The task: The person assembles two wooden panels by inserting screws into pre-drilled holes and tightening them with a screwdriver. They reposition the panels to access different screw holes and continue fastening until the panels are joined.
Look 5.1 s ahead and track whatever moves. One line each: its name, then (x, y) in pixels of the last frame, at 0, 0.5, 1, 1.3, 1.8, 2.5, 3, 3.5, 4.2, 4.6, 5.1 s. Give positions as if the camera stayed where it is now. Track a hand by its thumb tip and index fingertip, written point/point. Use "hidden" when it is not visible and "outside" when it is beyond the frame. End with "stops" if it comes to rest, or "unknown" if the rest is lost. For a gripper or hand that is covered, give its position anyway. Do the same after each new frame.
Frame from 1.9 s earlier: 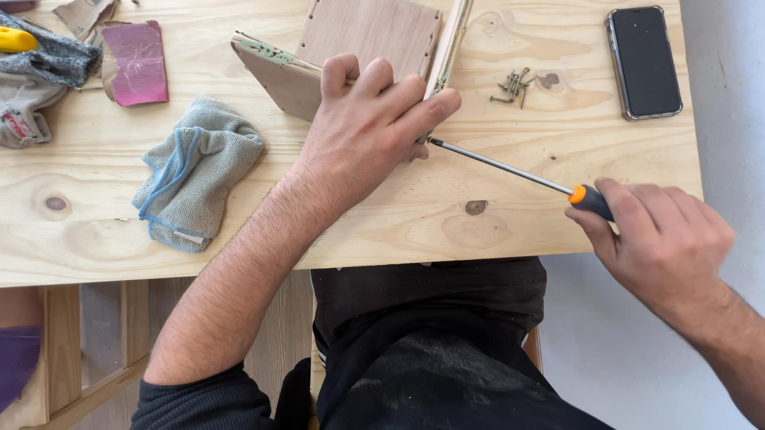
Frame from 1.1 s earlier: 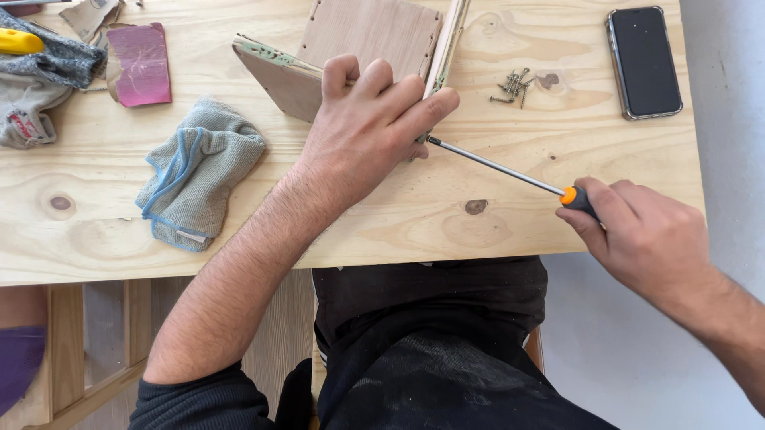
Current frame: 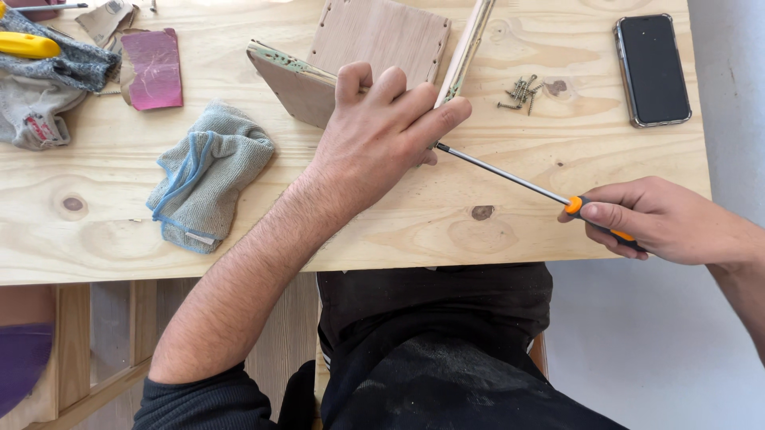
screwdriver with black and orange handle: (564, 202) (569, 188) (566, 190) (559, 196) (565, 195) (571, 176) (569, 135) stops
two wooden panels joined in an L shape: (320, 93) (319, 94) (318, 93) (317, 96) (318, 95) (307, 91) (423, 116) (423, 116) (422, 92) (424, 97) (401, 103)
left hand: (423, 164)/(454, 108) (425, 164)/(456, 109) (424, 164)/(453, 107) (426, 163)/(452, 109) (425, 165)/(453, 107) (452, 152)/(436, 59) (423, 140)/(408, 106) (430, 132)/(406, 110) (411, 55)/(383, 41) (412, 60)/(384, 53) (397, 115)/(372, 81)
right hand: (585, 209)/(564, 235) (576, 206)/(596, 186) (583, 189)/(583, 227) (579, 190)/(571, 235) (576, 211)/(597, 191) (585, 190)/(595, 174) (435, 178)/(464, 101) (415, 164)/(450, 102) (479, 133)/(451, 134) (486, 135)/(455, 122) (459, 164)/(446, 147)

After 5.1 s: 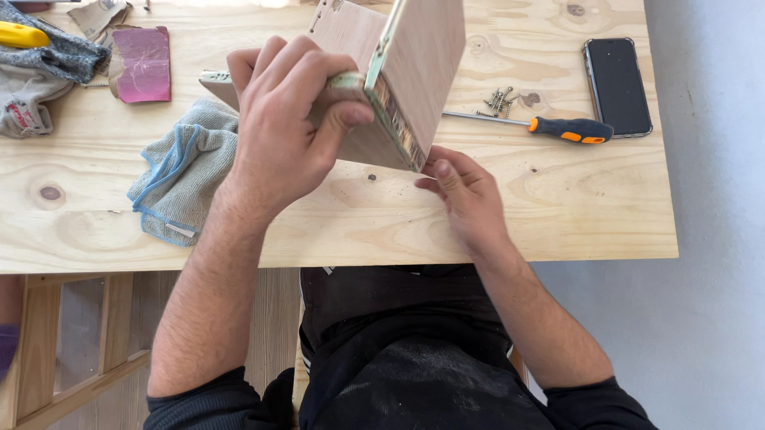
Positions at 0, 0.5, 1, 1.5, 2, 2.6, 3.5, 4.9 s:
small metal screw: hidden hidden hidden hidden hidden (515, 131) hidden (399, 151)
left hand: (375, 106)/(354, 76) (388, 119)/(359, 99) (383, 109)/(355, 88) (385, 116)/(357, 95) stops
right hand: (439, 164)/(427, 149) (512, 109)/(507, 109) (483, 116)/(481, 114) (494, 125)/(493, 125) (520, 122)/(510, 117) (531, 116)/(533, 128) (458, 146)/(451, 124) (403, 158)/(409, 153)

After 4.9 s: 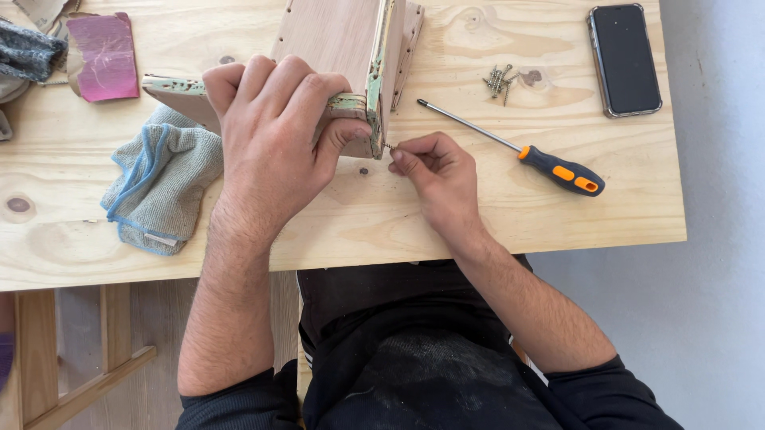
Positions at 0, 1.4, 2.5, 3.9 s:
screwdriver with black and orange handle: (516, 149) (516, 149) (516, 149) (502, 154)
two wooden panels joined in an L shape: (365, 110) (365, 127) (367, 136) (398, 159)
left hand: (374, 118)/(339, 92) (378, 142)/(347, 111) (379, 146)/(345, 129) (326, 212)/(326, 188)
right hand: (395, 155)/(401, 149) (393, 162)/(396, 157) (426, 138)/(420, 123) (452, 189)/(439, 161)

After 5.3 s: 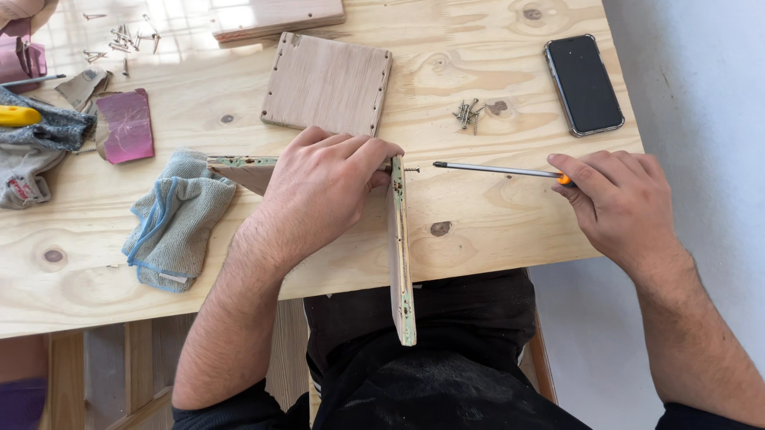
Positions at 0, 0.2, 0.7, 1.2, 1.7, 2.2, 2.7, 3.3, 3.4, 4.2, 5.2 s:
screwdriver with black and orange handle: (552, 176) (548, 176) (541, 174) (555, 166) (547, 182) (548, 180) (551, 179) (548, 170) (553, 172) (543, 193) (542, 190)
left hand: (368, 173)/(387, 159) (368, 173)/(386, 157) (361, 176)/(388, 157) (368, 172)/(385, 160) (371, 173)/(385, 160) (352, 182)/(387, 158) (351, 181)/(385, 157) (363, 176)/(387, 157) (357, 178)/(387, 157) stops
right hand: (561, 175)/(555, 159) (555, 175)/(549, 160) (550, 173)/(540, 157) (551, 175)/(576, 144) (559, 210)/(567, 192) (564, 199)/(571, 170) (562, 184)/(586, 174) (559, 191)/(591, 166) (556, 188)/(596, 152) (566, 203)/(581, 226) (556, 211)/(560, 216)

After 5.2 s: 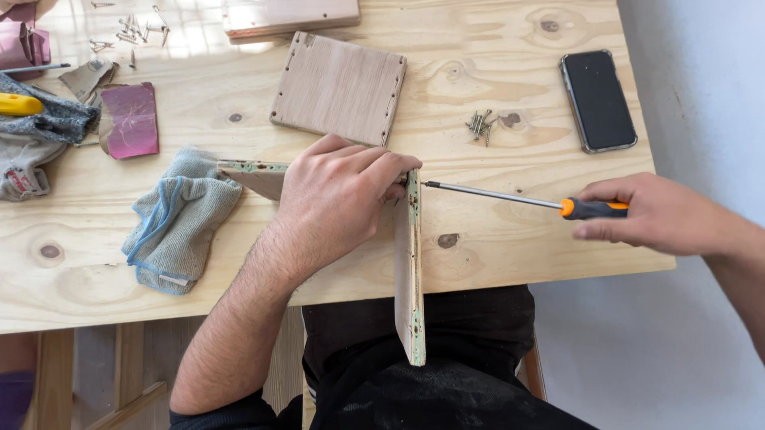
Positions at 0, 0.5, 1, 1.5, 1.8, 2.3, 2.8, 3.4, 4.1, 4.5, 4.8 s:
screwdriver with black and orange handle: (556, 205) (553, 208) (558, 204) (553, 201) (556, 185) (559, 186) (558, 182) (557, 182) (549, 199) (551, 182) (549, 183)
right hand: (571, 228)/(574, 233) (565, 229)/(569, 231) (572, 232)/(573, 219) (567, 224)/(569, 214) (572, 198)/(584, 179) (582, 190)/(588, 181) (567, 195)/(593, 174) (573, 194)/(589, 176) (570, 201)/(573, 232) (569, 194)/(574, 178) (563, 206)/(568, 166)

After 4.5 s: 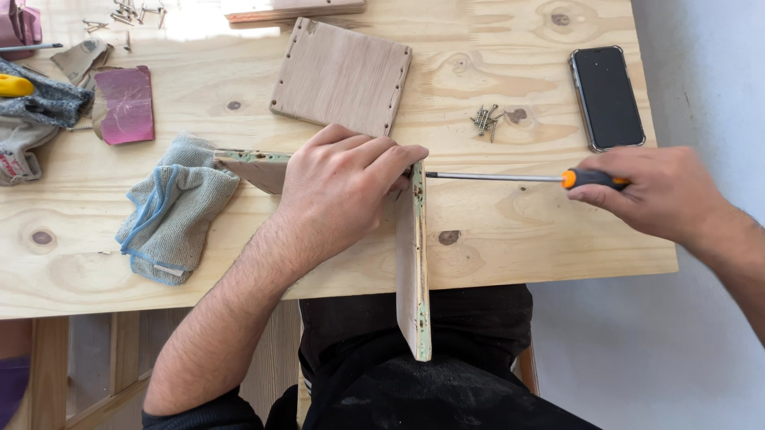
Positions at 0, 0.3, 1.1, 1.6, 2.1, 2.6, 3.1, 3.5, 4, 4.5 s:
left hand: (376, 168)/(415, 156) (382, 171)/(417, 158) (392, 167)/(417, 159) (379, 175)/(414, 163) (371, 177)/(416, 157) (373, 181)/(419, 160) (376, 176)/(420, 159) (371, 182)/(417, 160) (373, 179)/(416, 161) (378, 179)/(419, 159)
right hand: (574, 192)/(581, 175) (568, 204)/(575, 163) (569, 190)/(600, 144) (570, 202)/(583, 165) (571, 182)/(567, 219) (580, 185)/(568, 188) (579, 191)/(610, 152) (583, 182)/(599, 212) (580, 186)/(569, 192) (573, 194)/(613, 152)

